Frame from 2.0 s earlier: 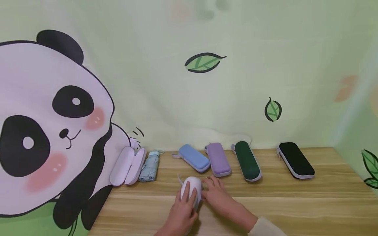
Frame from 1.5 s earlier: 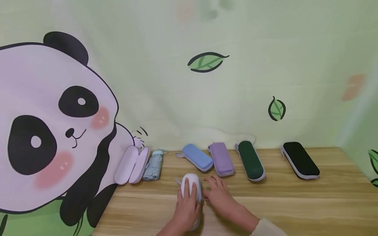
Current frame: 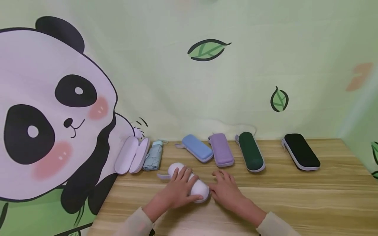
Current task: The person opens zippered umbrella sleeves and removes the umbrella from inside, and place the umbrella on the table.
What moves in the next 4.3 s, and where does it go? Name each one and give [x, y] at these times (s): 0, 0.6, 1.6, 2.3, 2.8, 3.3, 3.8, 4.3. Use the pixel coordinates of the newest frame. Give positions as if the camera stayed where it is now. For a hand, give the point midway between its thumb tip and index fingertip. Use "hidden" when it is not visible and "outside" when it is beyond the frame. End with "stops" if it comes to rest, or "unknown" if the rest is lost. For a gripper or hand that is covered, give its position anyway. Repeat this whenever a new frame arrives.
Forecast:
white zippered umbrella case: [189, 182] [191, 181] [198, 182] [201, 184] [200, 195] [199, 184] [192, 186] [185, 187]
blue patterned folded umbrella: hidden hidden hidden hidden hidden [206, 190] [198, 183] [196, 184]
left hand: [197, 180] [199, 175] [196, 171] [198, 175] [199, 185] [204, 181] [185, 175] [188, 187]
right hand: [206, 185] [213, 185] [200, 188] [215, 175] [218, 172] [215, 170] [213, 173] [191, 169]

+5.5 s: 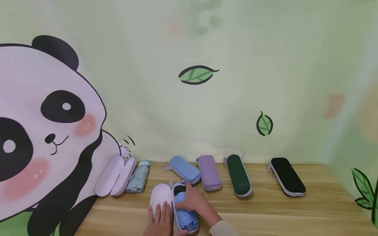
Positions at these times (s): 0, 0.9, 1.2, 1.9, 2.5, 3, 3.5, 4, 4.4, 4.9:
white zippered umbrella case: [171, 208] [174, 208] [172, 209] [150, 217] [153, 190] [148, 189] [148, 177] [151, 170] stops
blue patterned folded umbrella: hidden [193, 200] [193, 196] [178, 203] [179, 186] [171, 184] [171, 175] [173, 169] [172, 172] [172, 172]
left hand: [178, 211] [176, 209] [173, 210] [180, 199] [181, 185] [171, 186] [172, 177] [172, 172] [185, 163] [193, 168]

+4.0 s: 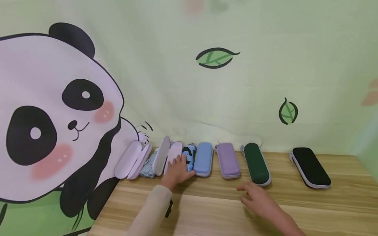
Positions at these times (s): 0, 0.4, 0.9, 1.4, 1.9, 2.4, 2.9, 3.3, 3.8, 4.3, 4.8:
light blue zippered umbrella case: [204, 159] [205, 159] [205, 161] [204, 188] [215, 217] [216, 218] [215, 214] [213, 214] [209, 213] [210, 213] [208, 207]
left hand: [188, 160] [200, 151] [208, 157] [204, 189] [202, 222] [203, 224] [204, 223] [205, 220] [209, 219] [209, 218] [211, 210]
right hand: [233, 188] [229, 188] [228, 187] [222, 183] [212, 195] [216, 199] [221, 198] [225, 201] [226, 202] [226, 201] [219, 203]

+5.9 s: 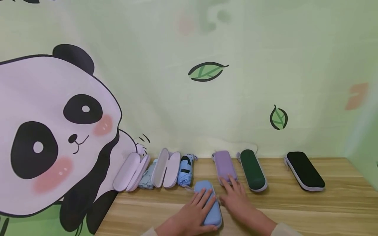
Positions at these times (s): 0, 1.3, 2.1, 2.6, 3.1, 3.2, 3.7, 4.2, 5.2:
light blue zippered umbrella case: [208, 205] [219, 216] [214, 210] [207, 202] [206, 198] [206, 198] [208, 201] [210, 215] [212, 201]
left hand: [212, 203] [214, 210] [206, 203] [201, 195] [200, 190] [201, 190] [203, 194] [209, 215] [218, 200]
right hand: [216, 194] [235, 211] [228, 204] [214, 203] [209, 204] [211, 200] [228, 177] [224, 180] [224, 182]

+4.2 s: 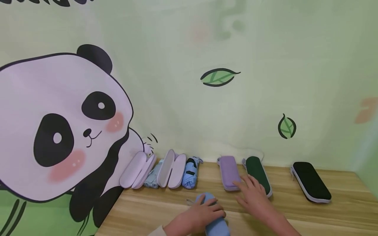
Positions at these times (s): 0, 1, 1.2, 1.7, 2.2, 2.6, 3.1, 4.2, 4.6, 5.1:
light blue zippered umbrella case: [213, 218] [216, 205] [215, 204] [209, 202] [201, 209] stops
dark folded umbrella: hidden hidden hidden [216, 204] [216, 204] [214, 205] [211, 205] [211, 205] [214, 201] [222, 192]
left hand: [213, 217] [222, 204] [222, 200] [206, 192] [194, 212] [205, 213] [201, 210] stops
right hand: [229, 184] [229, 186] [227, 186] [227, 188] [222, 191] [211, 193] [204, 191] [202, 191] [204, 188] [212, 179]

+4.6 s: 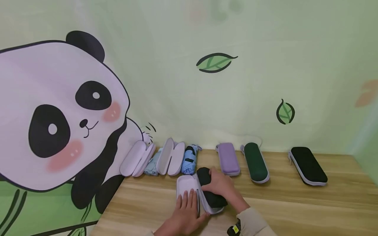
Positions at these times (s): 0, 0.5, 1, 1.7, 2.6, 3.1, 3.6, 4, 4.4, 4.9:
light blue zippered umbrella case: [197, 195] [198, 194] [199, 194] [200, 195] [200, 192] [205, 185] [201, 173] [200, 162] [202, 158] [201, 157]
dark folded umbrella: [212, 187] [220, 179] [224, 185] [223, 185] [229, 186] [235, 185] [222, 174] [220, 164] [219, 161] [219, 161]
right hand: [203, 175] [211, 167] [216, 172] [214, 174] [241, 169] [246, 172] [249, 174] [251, 175] [251, 177] [249, 179]

